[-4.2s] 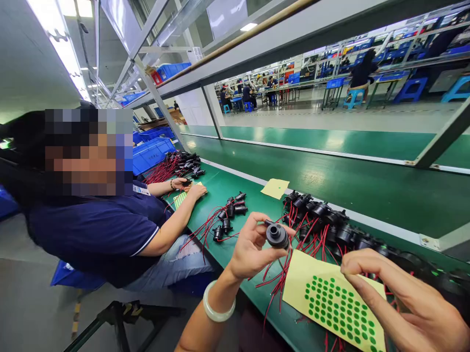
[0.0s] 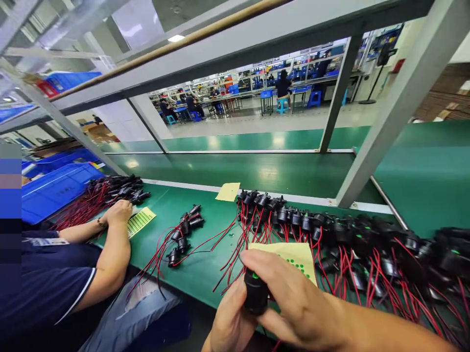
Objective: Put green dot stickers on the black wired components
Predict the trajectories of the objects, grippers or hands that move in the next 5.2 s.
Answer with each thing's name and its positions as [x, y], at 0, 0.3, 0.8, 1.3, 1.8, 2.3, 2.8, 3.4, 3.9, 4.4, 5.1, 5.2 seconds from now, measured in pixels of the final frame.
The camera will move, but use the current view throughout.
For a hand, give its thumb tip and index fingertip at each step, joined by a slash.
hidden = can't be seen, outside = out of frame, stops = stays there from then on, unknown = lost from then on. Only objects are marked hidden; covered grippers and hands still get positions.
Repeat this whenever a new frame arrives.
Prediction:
yellow sheet of green dot stickers: [288, 266] [288, 266] [288, 266] [288, 274] [281, 277] [273, 298] [272, 303] [281, 295] [272, 275] stops
black component with red wires: [256, 290] [250, 208] [253, 199] [255, 206] hidden hidden hidden hidden hidden hidden hidden hidden
left hand: [243, 281]/[263, 277] [228, 256]/[231, 255] [253, 288]/[254, 281] [268, 267]/[267, 243] [269, 259]/[267, 265] [263, 264]/[260, 271] [259, 264]/[259, 274] [266, 258]/[269, 265] [206, 223]/[204, 219] [207, 219]/[205, 215] [258, 240]/[249, 229] [259, 241]/[250, 230]
right hand: [263, 300]/[244, 266] [243, 216]/[242, 197] [251, 203]/[253, 195] [253, 214]/[250, 202] [285, 264]/[276, 252] [279, 265]/[275, 267] [275, 272]/[273, 271] [282, 262]/[282, 263] [291, 242]/[293, 240] [274, 236]/[275, 240] [262, 237]/[262, 244] [263, 238]/[261, 245]

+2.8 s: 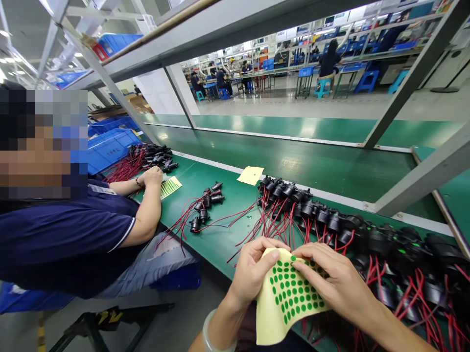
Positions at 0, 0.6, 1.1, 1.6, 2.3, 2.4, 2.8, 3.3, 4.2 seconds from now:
yellow sheet of green dot stickers: [291, 291] [298, 286] [292, 265] stops
black component with red wires: hidden hidden hidden hidden [276, 221] [276, 223] [276, 228] [275, 226] [275, 234]
left hand: [283, 252]/[279, 261] [286, 247]/[288, 254] [226, 201]/[224, 197] [227, 197]/[225, 193] [284, 228]/[277, 215] [285, 229]/[278, 217] [283, 234]/[278, 221] [282, 233]/[275, 221] [281, 243]/[280, 228]
right hand: [296, 263]/[294, 261] [305, 255]/[304, 256] [317, 238]/[317, 236] [299, 228]/[299, 232] [294, 226]/[292, 234] [295, 228]/[292, 235] [294, 232]/[291, 236] [296, 234]/[292, 240] [293, 240]/[286, 242]

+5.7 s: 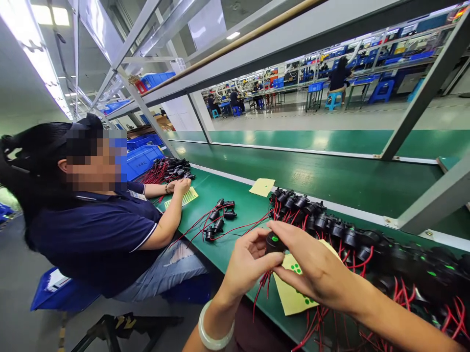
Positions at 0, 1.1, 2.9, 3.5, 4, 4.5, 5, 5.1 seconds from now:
yellow sheet of green dot stickers: [303, 281] [317, 276] [302, 288] stops
black component with red wires: [275, 244] [285, 197] hidden hidden hidden hidden hidden hidden
black component with red wires: hidden hidden [229, 209] [256, 204] [289, 237] [272, 228] [279, 243] [279, 245]
left hand: [284, 256]/[277, 236] [300, 270]/[296, 250] [235, 212]/[233, 206] [258, 206]/[257, 201] [280, 235]/[286, 235] [284, 233]/[282, 233] [287, 254]/[279, 233] [286, 256]/[279, 235]
right hand: [277, 263]/[268, 226] [279, 203]/[279, 192] [343, 252]/[338, 246] [315, 233]/[312, 234] [306, 239]/[304, 247] [305, 241]/[303, 249] [298, 246]/[294, 253] [296, 248]/[293, 254]

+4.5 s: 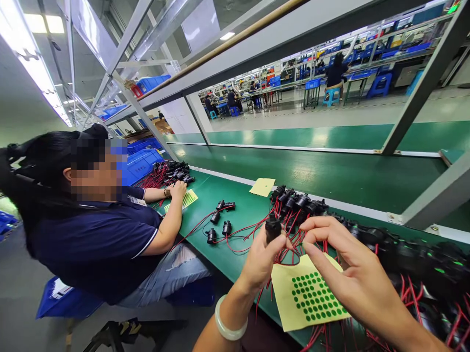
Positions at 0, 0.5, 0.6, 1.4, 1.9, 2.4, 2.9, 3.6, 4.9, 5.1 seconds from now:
black component with red wires: [273, 230] [281, 245] [281, 248] [278, 250] [282, 254] [283, 259] [284, 261] [279, 263] [284, 198] [284, 199]
green dot sticker: hidden hidden hidden hidden [286, 256] [290, 263] [290, 263] [282, 265] hidden hidden
left hand: [286, 235]/[284, 234] [289, 257]/[281, 235] [289, 259]/[281, 237] [287, 261]/[281, 239] [292, 270]/[285, 245] [297, 278]/[288, 249] [296, 277]/[287, 251] [289, 283]/[281, 256] [273, 280]/[270, 268] [280, 285]/[277, 269]
right hand: [307, 244]/[306, 252] [300, 249]/[297, 256] [299, 251]/[296, 258] [288, 250]/[292, 246] [306, 263]/[286, 261] [301, 268]/[297, 266] [298, 268]/[300, 267] [298, 281]/[289, 266] [279, 202]/[280, 192] [280, 204]/[280, 195]

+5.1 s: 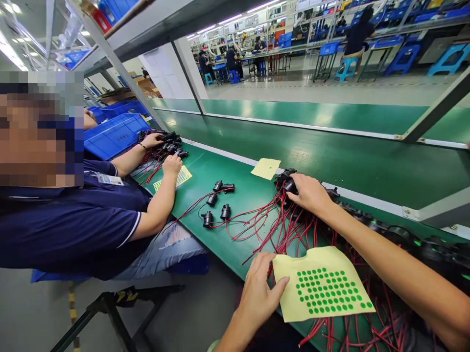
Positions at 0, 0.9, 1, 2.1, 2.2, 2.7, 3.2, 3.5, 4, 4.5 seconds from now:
yellow sheet of green dot stickers: [321, 286] [318, 290] [310, 287] [317, 300] [318, 300] [321, 261] [317, 257] stops
black component with red wires: [225, 211] [225, 211] [225, 211] [225, 211] [225, 211] [225, 211] [227, 208] [230, 206] [296, 265] [305, 278]
left hand: [284, 277]/[280, 260] [291, 269]/[294, 274] [291, 267]/[292, 273] [301, 295]/[302, 276] [302, 297]/[303, 275] [279, 250]/[275, 239] [232, 207]/[228, 207] [238, 208]/[232, 200] [294, 258]/[299, 252] [300, 271]/[305, 261]
right hand: [286, 190]/[287, 180] [297, 246]/[291, 235] [303, 274]/[295, 258] [327, 285]/[321, 283] [329, 283]/[326, 285] [354, 269]/[350, 268] [331, 248]/[326, 248] [322, 246]/[322, 249] [329, 290]/[323, 299] [330, 305]/[323, 308]

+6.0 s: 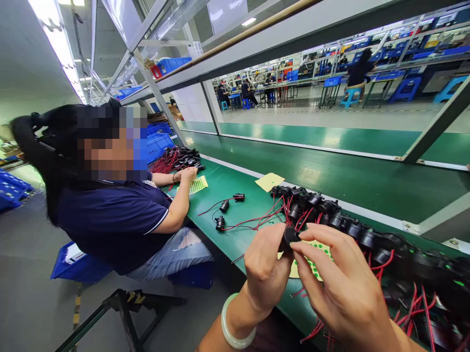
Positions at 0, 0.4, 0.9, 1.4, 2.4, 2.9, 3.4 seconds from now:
black component with red wires: [289, 241] [286, 242] [290, 246] [284, 245] [453, 242] [463, 269] hidden
left hand: [282, 240]/[292, 230] [285, 240]/[287, 231] [288, 244]/[287, 231] [289, 244]/[286, 232] [289, 245]/[280, 237] [286, 244]/[273, 232] [293, 242]/[284, 227]
right hand: [304, 256]/[294, 247] [307, 266]/[299, 250] [299, 274]/[289, 250] [303, 273]/[292, 253] [440, 247]/[446, 223] [448, 270]/[444, 248] [346, 266]/[334, 240]

